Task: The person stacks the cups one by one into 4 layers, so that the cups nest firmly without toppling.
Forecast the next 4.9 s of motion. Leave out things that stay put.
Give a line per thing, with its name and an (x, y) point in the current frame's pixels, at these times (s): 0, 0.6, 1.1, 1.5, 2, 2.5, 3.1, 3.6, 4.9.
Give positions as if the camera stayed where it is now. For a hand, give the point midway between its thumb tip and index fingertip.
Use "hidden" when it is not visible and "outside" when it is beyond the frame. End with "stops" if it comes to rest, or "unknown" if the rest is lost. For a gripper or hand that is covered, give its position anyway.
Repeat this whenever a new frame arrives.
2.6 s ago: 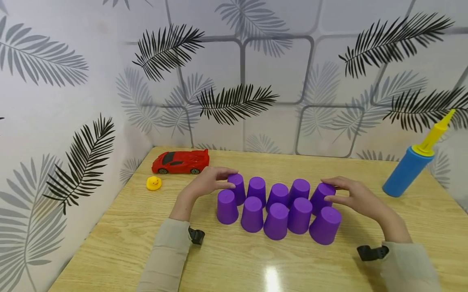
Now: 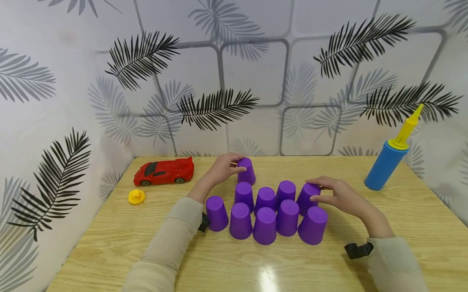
purple plastic cup: (308, 198) (311, 195) (294, 173) (280, 172) (269, 173) (264, 172) stops
purple plastic cup: (217, 213) (217, 213) (217, 213) (216, 212) (216, 212) (216, 212) (216, 212) (215, 209) (282, 158)
left hand: (246, 162) (239, 158) (218, 187) (218, 199) (217, 199) (217, 199) (217, 199) (215, 195) (279, 151)
right hand: (303, 186) (307, 184) (298, 168) (284, 164) (271, 165) (264, 163) (263, 161) (299, 171) (308, 211)

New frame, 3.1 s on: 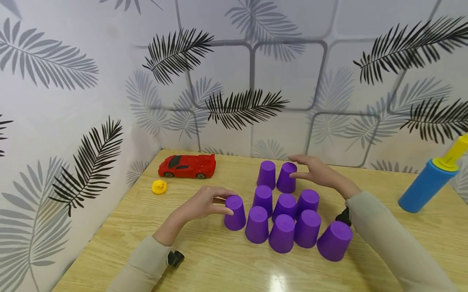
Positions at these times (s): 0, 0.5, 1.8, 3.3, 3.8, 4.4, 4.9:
purple plastic cup: (235, 213) (234, 210) (309, 164) (308, 178) stops
purple plastic cup: (335, 241) (335, 241) (334, 240) (335, 240) (344, 234) (356, 192) (336, 186)
left hand: (237, 200) (236, 196) (306, 157) (308, 170) (308, 159) (257, 181) (258, 209)
right hand: (287, 166) (327, 180) (334, 224) (334, 224) (344, 219) (359, 187) (337, 177)

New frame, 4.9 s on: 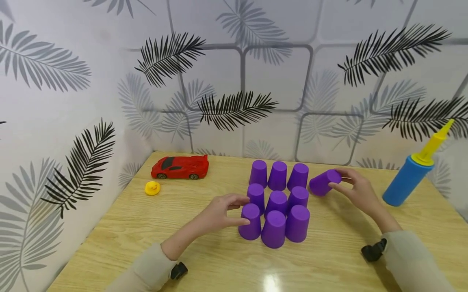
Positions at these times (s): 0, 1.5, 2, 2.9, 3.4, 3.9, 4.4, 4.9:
purple plastic cup: (250, 221) (243, 217) (239, 168) (258, 151) (263, 152) (268, 153) stops
purple plastic cup: (297, 223) (297, 223) (297, 223) (298, 224) (298, 224) (298, 224) (298, 224) (318, 227)
left hand: (250, 206) (243, 201) (233, 158) (251, 144) (259, 144) (267, 143) (270, 143) (253, 149)
right hand: (325, 175) (327, 174) (315, 196) (299, 210) (297, 209) (298, 209) (299, 210) (318, 212)

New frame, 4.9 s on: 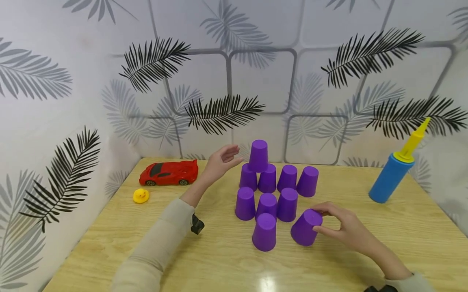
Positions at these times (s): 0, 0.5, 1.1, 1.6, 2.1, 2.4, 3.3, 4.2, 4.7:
purple plastic cup: (245, 204) (245, 204) (244, 204) (244, 203) (244, 203) (244, 203) (244, 199) (272, 144) (284, 154)
purple plastic cup: (306, 227) (335, 189) (321, 160) (311, 159) (304, 158) stops
left hand: (241, 152) (243, 181) (246, 191) (245, 191) (245, 190) (245, 191) (244, 185) (267, 141) (285, 150)
right hand: (307, 213) (339, 185) (326, 157) (314, 152) (303, 148) (300, 147) (313, 176) (285, 193) (286, 194)

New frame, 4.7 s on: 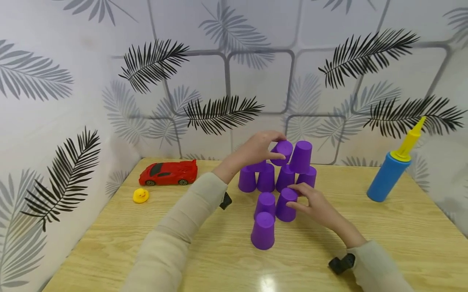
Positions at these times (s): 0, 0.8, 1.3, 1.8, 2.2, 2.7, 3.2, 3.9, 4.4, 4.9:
purple plastic cup: (287, 204) (287, 205) (286, 205) (287, 205) (293, 206) (323, 181) (332, 148) (305, 131) (298, 129) (294, 129)
left hand: (283, 149) (282, 151) (281, 146) (279, 146) (268, 142) (258, 188) (259, 207) (262, 216) stops
right hand: (285, 193) (285, 193) (285, 193) (285, 193) (291, 194) (326, 173) (338, 144) (308, 126) (298, 121) (291, 120)

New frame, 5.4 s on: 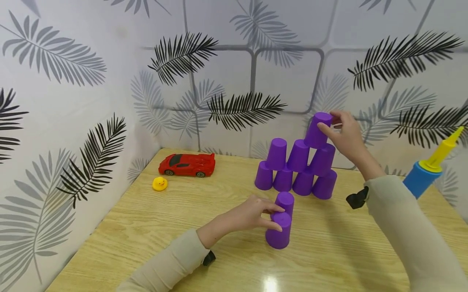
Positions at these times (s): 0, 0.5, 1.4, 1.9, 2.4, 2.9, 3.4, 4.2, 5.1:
purple plastic cup: (284, 204) (284, 204) (285, 209) (285, 210) (286, 210) (286, 210) (287, 209) (301, 199) (347, 130)
purple plastic cup: (279, 230) (272, 234) (262, 135) (280, 125) (288, 128) (292, 128) stops
left hand: (280, 215) (274, 217) (252, 131) (272, 121) (284, 121) (291, 119) (293, 118) (266, 148) (266, 166)
right hand: (318, 121) (331, 149) (286, 194) (284, 197) (284, 198) (284, 198) (284, 198) (301, 186) (356, 125)

